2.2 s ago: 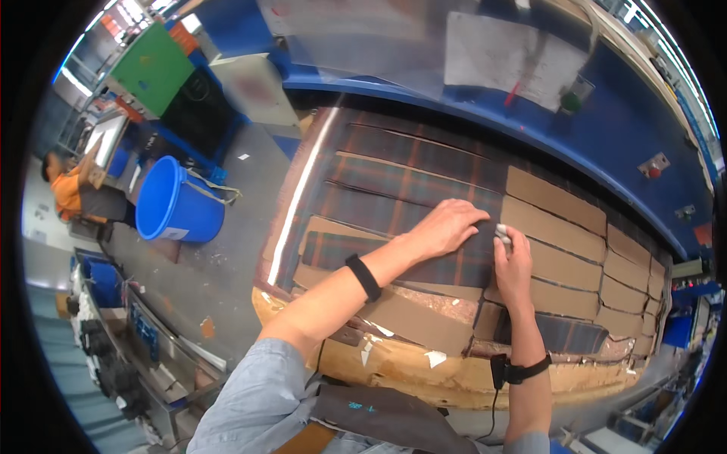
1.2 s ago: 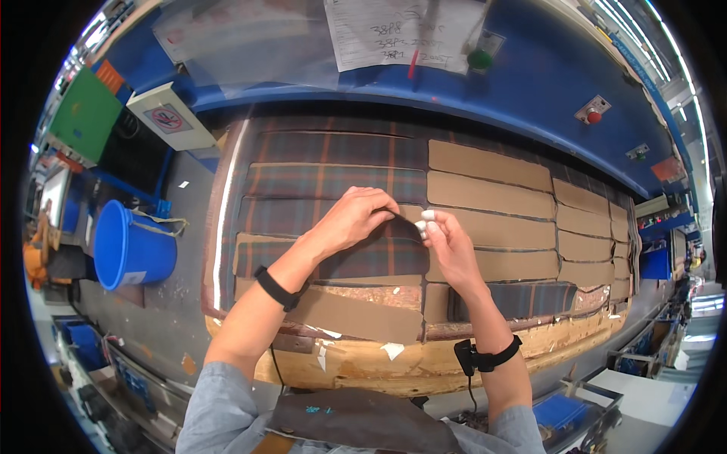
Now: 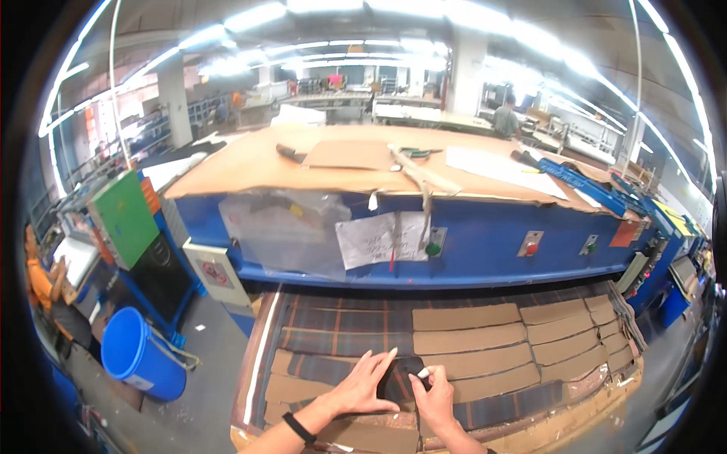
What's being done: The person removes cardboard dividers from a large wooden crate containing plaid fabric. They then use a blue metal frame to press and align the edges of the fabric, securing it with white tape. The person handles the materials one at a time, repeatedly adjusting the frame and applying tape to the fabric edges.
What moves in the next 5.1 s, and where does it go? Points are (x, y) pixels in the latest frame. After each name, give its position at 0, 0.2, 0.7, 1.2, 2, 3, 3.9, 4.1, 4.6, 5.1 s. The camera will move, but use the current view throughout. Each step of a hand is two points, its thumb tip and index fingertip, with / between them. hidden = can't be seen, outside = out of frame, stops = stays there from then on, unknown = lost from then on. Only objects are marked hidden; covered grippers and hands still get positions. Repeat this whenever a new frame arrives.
stack of plaid fabric strips: (508, 406) (508, 406) (508, 406) (502, 408) (494, 409) stops
plaid fabric strip: (338, 372) (354, 379) (400, 384) (503, 402) (494, 407) (499, 406) hidden hidden hidden hidden
plaid fabric strip: (341, 402) (340, 397) (388, 389) (495, 407) hidden hidden hidden hidden hidden hidden
plaid fabric strip: (344, 342) (344, 342) (344, 342) (344, 342) (344, 342) (342, 344) (366, 372) (364, 372) (357, 369) (357, 369)
plaid fabric strip: (346, 320) (346, 320) (346, 320) (346, 320) (346, 320) (346, 320) (346, 320) (350, 322) (344, 315) (376, 346)
left hand: (398, 408)/(392, 348) (399, 407)/(388, 355) (385, 404)/(370, 347) (468, 430)/(486, 386) (462, 434)/(472, 395) (398, 355)/(400, 333) (419, 394)/(422, 386) (415, 397)/(417, 385) (386, 362)/(397, 358) (327, 336)/(328, 336)
right hand: (411, 378)/(423, 374) (410, 384)/(425, 379) (431, 390)/(456, 355) (558, 383)/(564, 369) (527, 418)/(527, 380) (511, 438)/(521, 411) (418, 329)/(423, 318) (405, 320)/(415, 312) (399, 312)/(399, 310) (453, 366)/(452, 361)

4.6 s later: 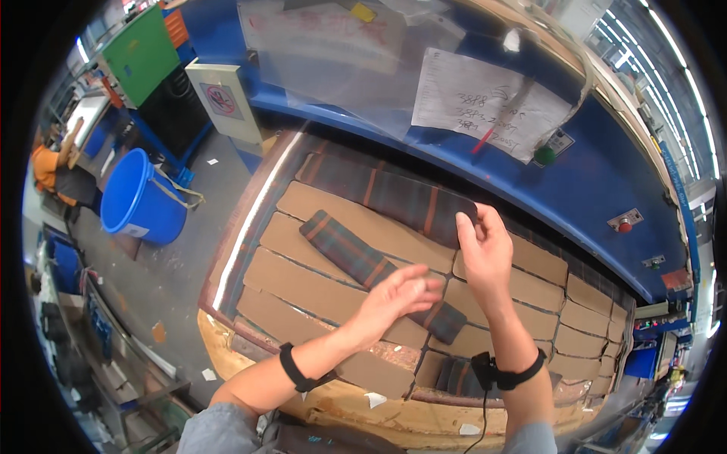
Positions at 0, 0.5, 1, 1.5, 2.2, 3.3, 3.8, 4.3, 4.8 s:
stack of plaid fabric strips: (471, 378) (471, 378) (471, 378) (471, 378) (471, 378) (490, 369) (494, 369) (486, 368) (475, 364)
plaid fabric strip: (375, 271) (375, 271) (384, 284) (387, 284) (415, 313) hidden hidden hidden hidden
plaid fabric strip: (386, 194) (417, 259) (385, 279) (388, 280) (414, 305) (498, 371) hidden hidden hidden
left hand: (417, 280)/(430, 273) (349, 215)/(350, 214) (341, 274)/(339, 211) (342, 280)/(380, 246) (352, 277)/(401, 231) (441, 386)/(474, 344) (446, 374)/(423, 340) (410, 353)/(403, 332) (432, 351)/(432, 343)
right hand: (462, 216)/(460, 211) (492, 318)/(491, 308) (432, 336)/(456, 298) (409, 321)/(431, 286) (453, 335)/(456, 317) (515, 391)/(534, 362) (538, 380)/(552, 368) (530, 383)/(552, 366) (456, 375)/(468, 339)

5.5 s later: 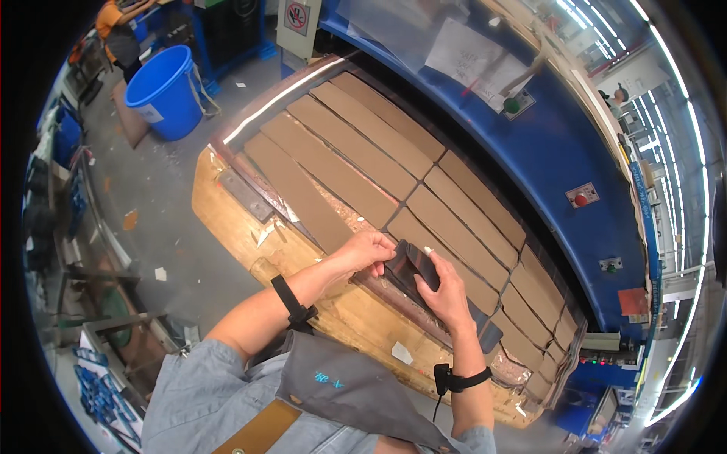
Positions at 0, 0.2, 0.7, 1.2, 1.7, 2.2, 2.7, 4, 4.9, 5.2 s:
stack of plaid fabric strips: (429, 279) (421, 277) (456, 305) (463, 312) (441, 299) (460, 312) (452, 307) (477, 325) (353, 367) (238, 403)
left hand: (395, 252)/(391, 252) (394, 252)/(390, 253) (392, 243)/(390, 251) (408, 275)/(415, 234) (391, 292)/(427, 261) (405, 307)/(439, 274) (413, 307)/(439, 277) (426, 316)/(470, 280) (355, 387)/(302, 325) (266, 399)/(244, 378)
right hand: (418, 279)/(431, 251) (420, 283)/(428, 251) (402, 282)/(416, 251) (393, 289)/(420, 256) (415, 309)/(438, 276) (499, 344)/(505, 341) (473, 329)/(481, 333) (499, 346)/(507, 336) (463, 277)/(448, 250) (216, 320)/(193, 284)

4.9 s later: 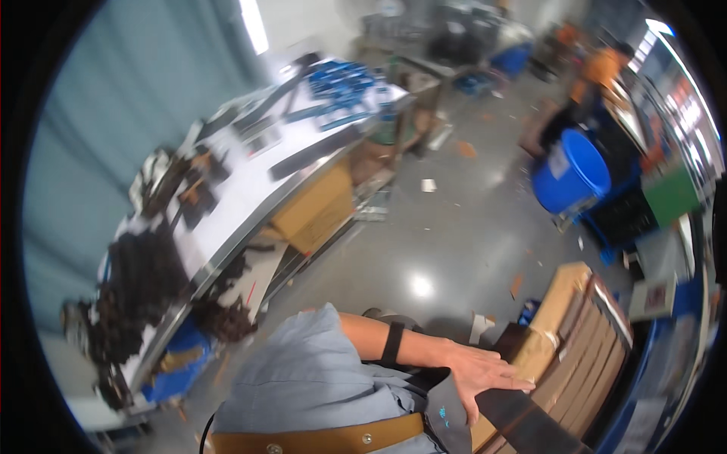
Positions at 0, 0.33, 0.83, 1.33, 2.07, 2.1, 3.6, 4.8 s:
stack of plaid fabric strips: (532, 426) (521, 339) (326, 282) (205, 255) (197, 262) (197, 262) hidden hidden
left hand: (462, 423)/(531, 381) (460, 349)/(457, 320) (307, 339)/(308, 327) (216, 308)/(223, 305) (211, 299)/(215, 309) (211, 299)/(215, 310) outside (494, 397)/(497, 400)
right hand: outside/(578, 451) (591, 342)/(596, 319) (351, 218)/(348, 199) (191, 205)/(199, 197) (180, 231)/(185, 223) (181, 231)/(185, 223) outside outside

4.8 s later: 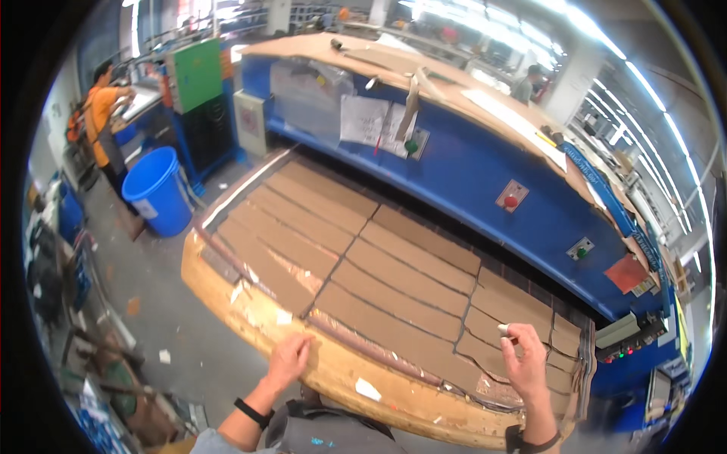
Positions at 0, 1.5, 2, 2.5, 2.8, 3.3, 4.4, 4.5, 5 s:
large plaid fabric sheet: (437, 227) (437, 227) (437, 227) (437, 227) (437, 227) (437, 227) (437, 227) (437, 227) (445, 257)
blue metal cutting frame: (638, 236) (638, 236) (638, 238) (630, 224) (634, 233) stops
left hand: (308, 345)/(311, 340) (301, 350)/(298, 340) (287, 351)/(288, 349) (290, 351)/(290, 348) (289, 352)/(289, 350) (286, 348)/(288, 345) (387, 275)/(379, 266) (407, 269)/(397, 258) (395, 217)/(383, 220)
right hand: (503, 341)/(505, 330) (637, 259)/(643, 251) (643, 251)/(649, 245) (630, 224)/(635, 226) (651, 248)/(653, 250) (646, 265)/(645, 265) (601, 349)/(605, 343) (587, 360)/(592, 353) (578, 367)/(584, 363)

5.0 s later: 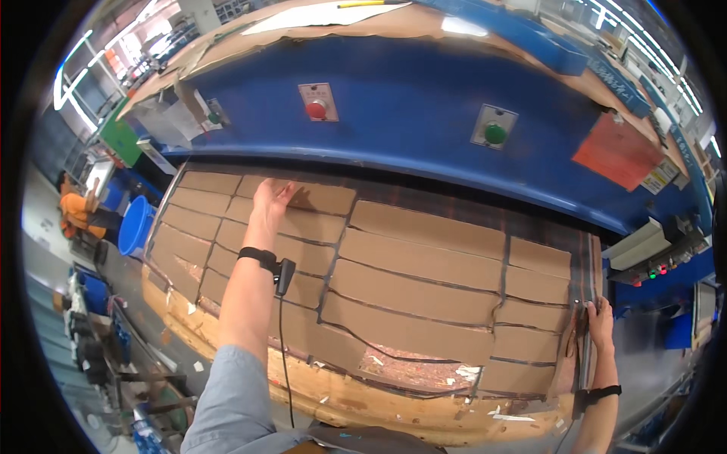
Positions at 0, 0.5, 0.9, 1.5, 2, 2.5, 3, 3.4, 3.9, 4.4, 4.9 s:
large plaid fabric sheet: (375, 192) (369, 190) (369, 191) (374, 194) (373, 197) (383, 198) (376, 198) (394, 204) (390, 201) (416, 228) (415, 223)
left hand: (274, 178)/(275, 183) (278, 172)/(282, 173) (281, 181)/(288, 180) (304, 189)/(297, 185) (290, 180)/(293, 183) (270, 168)/(274, 172) (274, 168)/(275, 174) (277, 167)/(282, 167) (264, 166)/(269, 174) (248, 212)/(247, 219) (241, 231)/(242, 237)
right hand: (590, 305)/(600, 297) (595, 303)/(604, 298) (596, 305)/(604, 299) (595, 304)/(603, 298) (596, 306)/(604, 299) (592, 286)/(591, 295) (597, 290)/(592, 291) (594, 291)/(592, 295) (587, 294)/(590, 295) (581, 348)/(585, 351) (573, 368)/(577, 370)

